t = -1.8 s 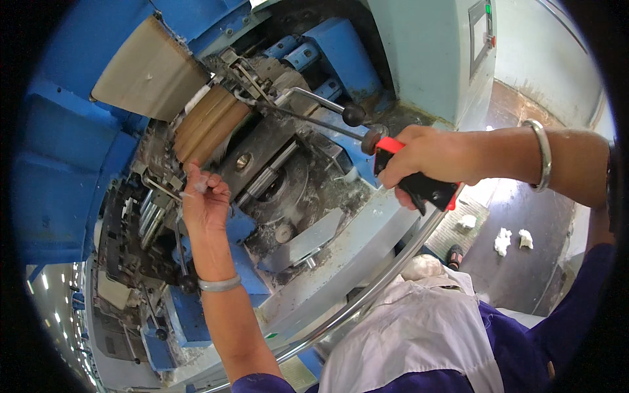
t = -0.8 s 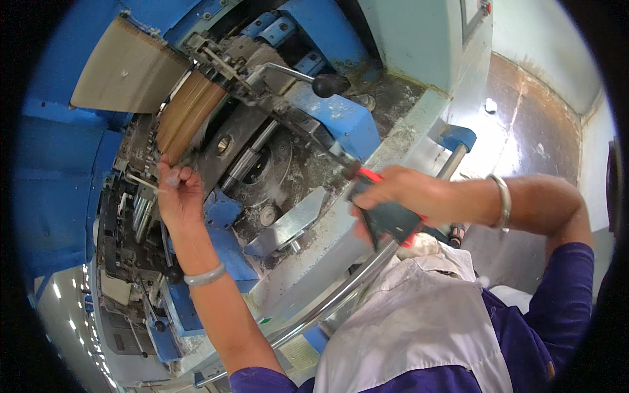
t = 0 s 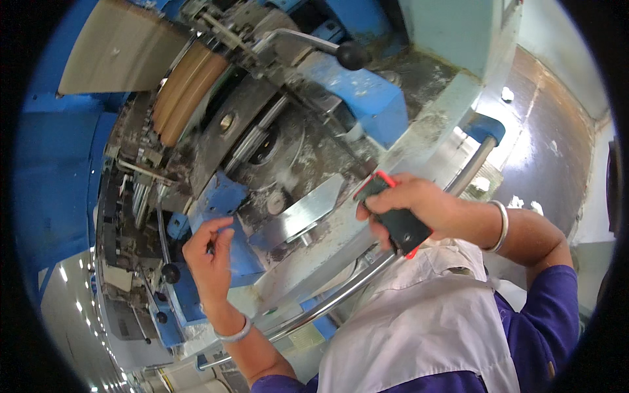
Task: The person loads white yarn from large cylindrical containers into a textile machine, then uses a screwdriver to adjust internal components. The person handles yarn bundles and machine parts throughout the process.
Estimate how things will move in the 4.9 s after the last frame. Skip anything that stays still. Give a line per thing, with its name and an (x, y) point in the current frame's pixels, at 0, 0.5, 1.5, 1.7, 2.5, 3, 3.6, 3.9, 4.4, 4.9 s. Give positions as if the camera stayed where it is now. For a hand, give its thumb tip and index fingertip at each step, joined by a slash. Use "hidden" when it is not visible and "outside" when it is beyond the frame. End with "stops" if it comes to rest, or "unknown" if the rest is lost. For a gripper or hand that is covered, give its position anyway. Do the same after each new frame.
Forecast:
red and black cleaning tool with long rod: (387, 206) (292, 225) (343, 232) (356, 232) (276, 169) (371, 215) (423, 258) (463, 250) (370, 213) (293, 177)
small white lint tuft: hidden hidden hidden hidden hidden hidden (179, 217) (234, 266) (312, 316) (311, 319)
left hand: (229, 228)/(225, 221) (230, 227)/(227, 219) (225, 224)/(224, 219) (225, 224)/(222, 220) (226, 222)/(224, 218) (218, 222)/(213, 214) (151, 194)/(168, 173) (117, 205)/(120, 199) (313, 302)/(313, 301) (308, 309)/(311, 313)
right hand: (368, 200)/(362, 213) (271, 224)/(275, 236) (324, 238)/(325, 248) (333, 226)/(326, 237) (252, 157)/(252, 172) (347, 201)/(339, 219) (436, 285)/(432, 283) (472, 272)/(466, 272) (357, 221)/(352, 239) (277, 171)/(278, 186)

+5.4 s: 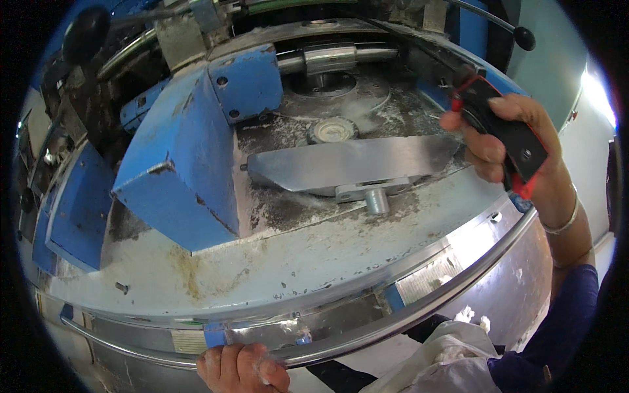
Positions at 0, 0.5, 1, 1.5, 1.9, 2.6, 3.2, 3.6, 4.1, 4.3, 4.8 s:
red and black cleaning tool with long rod: (494, 128) (505, 171) (503, 178) (485, 143) (503, 147) (510, 178) (561, 150) (509, 92) (543, 72) stops
left hand: (265, 353)/(264, 346) (266, 358)/(260, 343) (267, 355)/(266, 344) (271, 355)/(267, 346) (271, 352)/(267, 346) (269, 349)/(262, 345) (264, 345)/(261, 348) (333, 333)/(325, 329) (519, 136)/(514, 166) (403, 349)/(392, 293) (200, 336)/(137, 318)
right hand: (497, 93)/(451, 120) (522, 149)/(463, 153) (522, 154)/(453, 151) (494, 105)/(429, 111) (510, 118)/(457, 132) (505, 196)/(436, 213) (563, 169)/(540, 144) (505, 90)/(512, 75) (534, 253)/(527, 234) (549, 250)/(543, 231) unknown

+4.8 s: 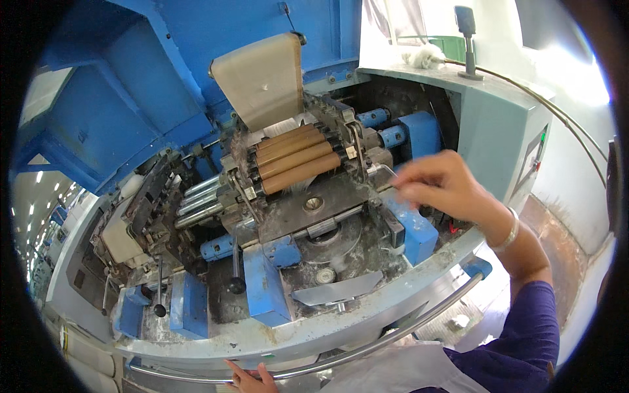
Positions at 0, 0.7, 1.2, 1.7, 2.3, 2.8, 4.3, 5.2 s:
white cotton fiber strand: hidden hidden (301, 189) (305, 184) (305, 193) (350, 263) (341, 285) (327, 255)
left hand: (266, 366)/(228, 360) (269, 369)/(240, 360) (267, 368)/(241, 361) (269, 370)/(242, 360) (268, 368)/(242, 359) (265, 371)/(247, 361) (277, 219)/(289, 235) (306, 267)/(298, 248)
right hand: (402, 195)/(395, 186) (265, 85)/(268, 89) (300, 184)/(313, 188) (322, 173)/(321, 174) (301, 191)/(298, 202) (365, 359)/(379, 344) (401, 325)/(411, 307) (317, 232)/(309, 240)

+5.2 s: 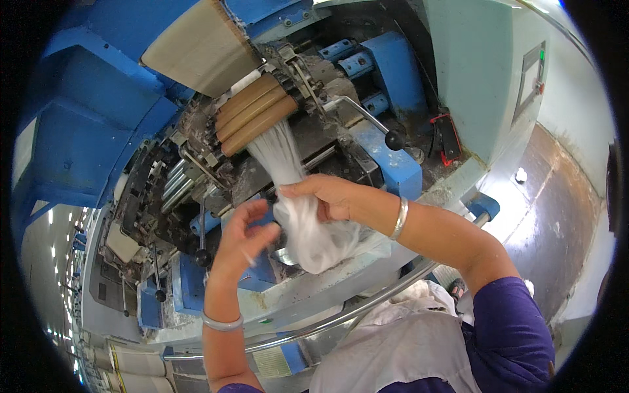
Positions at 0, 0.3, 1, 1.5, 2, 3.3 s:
white cotton fiber strand: (300, 208) (297, 202) (259, 164) (269, 164) (280, 160) (267, 165)
left hand: (274, 227)/(269, 207) (273, 160)/(291, 169) (244, 152)/(259, 156) (258, 151)/(277, 155) (278, 155)/(297, 161) (253, 149)/(271, 155)
right hand: (281, 186)/(279, 196) (281, 217)/(284, 218) (434, 261)/(419, 251) (417, 306)/(413, 307) (447, 254)/(421, 246) (448, 120)/(465, 115)

